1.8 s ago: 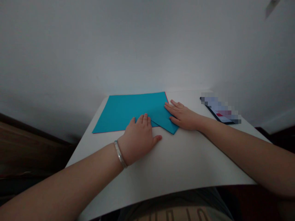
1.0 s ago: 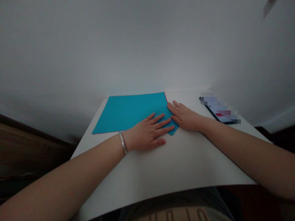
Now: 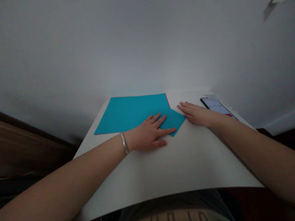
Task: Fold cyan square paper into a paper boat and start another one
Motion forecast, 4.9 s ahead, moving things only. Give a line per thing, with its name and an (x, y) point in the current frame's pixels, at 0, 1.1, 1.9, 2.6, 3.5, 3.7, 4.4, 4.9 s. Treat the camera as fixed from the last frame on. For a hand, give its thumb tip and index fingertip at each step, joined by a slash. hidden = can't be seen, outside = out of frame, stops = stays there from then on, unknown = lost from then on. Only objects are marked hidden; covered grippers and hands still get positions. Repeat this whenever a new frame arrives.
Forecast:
folded cyan paper: (169, 121) (166, 121) (165, 124) (166, 128) stops
left hand: (167, 142)/(176, 129) (156, 125)/(158, 123) (155, 128)/(158, 125) (158, 125)/(152, 128) (156, 125)/(152, 128) (155, 125)/(151, 129) (154, 125)/(146, 130) (154, 124)/(147, 128)
right hand: (183, 114)/(177, 107) (174, 129)/(168, 123) (172, 128)/(166, 124) (171, 125)/(178, 127) (173, 121)/(178, 125) (173, 121)/(178, 125) (171, 120)/(176, 123) (170, 119)/(174, 120)

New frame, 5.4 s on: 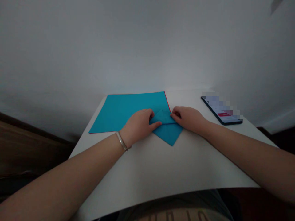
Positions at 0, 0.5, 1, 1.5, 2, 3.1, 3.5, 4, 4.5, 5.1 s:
left hand: (160, 122)/(152, 120) (161, 123)/(153, 127) (159, 125)/(151, 127) (154, 127)/(150, 130) (152, 126)/(147, 130) (154, 128)/(147, 130) (152, 132)/(149, 131) (164, 127)/(166, 110) (165, 130)/(168, 116) (166, 135)/(171, 118)
right hand: (171, 115)/(174, 116) (166, 125)/(169, 125) (167, 123)/(172, 124) (168, 122)/(174, 124) (167, 122)/(171, 122) (168, 122)/(171, 120) (169, 124)/(171, 120) (166, 118)/(166, 116) (171, 115)/(169, 111) (173, 115)/(171, 116)

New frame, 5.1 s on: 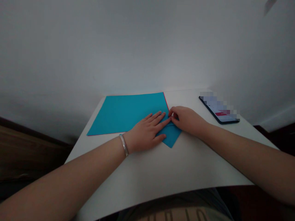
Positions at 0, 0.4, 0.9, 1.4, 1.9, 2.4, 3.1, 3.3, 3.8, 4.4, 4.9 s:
right hand: (172, 117)/(170, 117) (175, 120)/(173, 117) (177, 123)/(178, 121) (176, 124)/(179, 120) (182, 125)/(185, 124) (178, 122)/(182, 122) (174, 125)/(180, 122) (175, 125)/(181, 121) (168, 124)/(177, 118) (171, 123)/(179, 118) (182, 123)/(187, 120)

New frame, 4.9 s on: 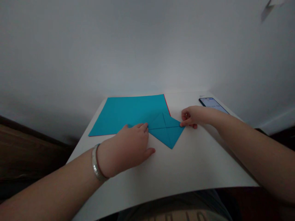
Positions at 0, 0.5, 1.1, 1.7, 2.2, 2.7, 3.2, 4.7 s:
folded cyan paper: (167, 129) (167, 131) (167, 131) (166, 117) (169, 110) (163, 119) (166, 129) (167, 128)
left hand: (153, 148)/(149, 132) (154, 130)/(146, 130) (157, 130)/(153, 120) (156, 115)/(152, 114) (155, 108)/(152, 107) (157, 112)/(153, 102) (159, 117)/(155, 101) (153, 132)/(157, 126)
right hand: (180, 126)/(186, 123) (186, 130)/(187, 127) (177, 128)/(181, 126) (174, 110)/(173, 103) (177, 116)/(173, 112) (168, 134)/(162, 122) (171, 117)/(169, 110) (176, 124)/(173, 121)

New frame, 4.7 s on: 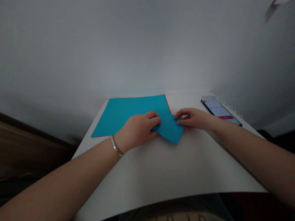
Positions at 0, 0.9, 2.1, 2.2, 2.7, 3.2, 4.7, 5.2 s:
left hand: (154, 130)/(158, 125) (160, 135)/(167, 126) (156, 131)/(151, 133) (156, 131)/(150, 133) (156, 128)/(150, 131) (155, 130)/(149, 133) (153, 129)/(149, 132) (151, 131)/(150, 131)
right hand: (176, 124)/(174, 120) (177, 126)/(174, 121) (174, 127)/(177, 129) (174, 126)/(179, 129) (171, 127)/(176, 128) (172, 126)/(175, 126) stops

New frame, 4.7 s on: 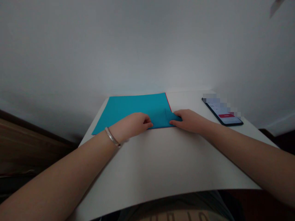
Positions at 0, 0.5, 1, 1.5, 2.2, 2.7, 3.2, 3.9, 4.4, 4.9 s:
left hand: (152, 125)/(148, 128) (149, 127)/(148, 127) (151, 126)/(146, 129) (152, 128)/(146, 131) (153, 128)/(152, 120) (159, 126)/(166, 113) (161, 134)/(170, 120) (161, 134)/(171, 124) (161, 135)/(171, 124) unknown
right hand: (169, 122)/(173, 121) (169, 122)/(173, 121) (169, 121)/(172, 119) (169, 122)/(172, 120) (170, 123)/(172, 120) (167, 121)/(168, 120) (172, 122)/(169, 114) (176, 123)/(177, 120) (180, 123)/(181, 122) (180, 124)/(178, 126)

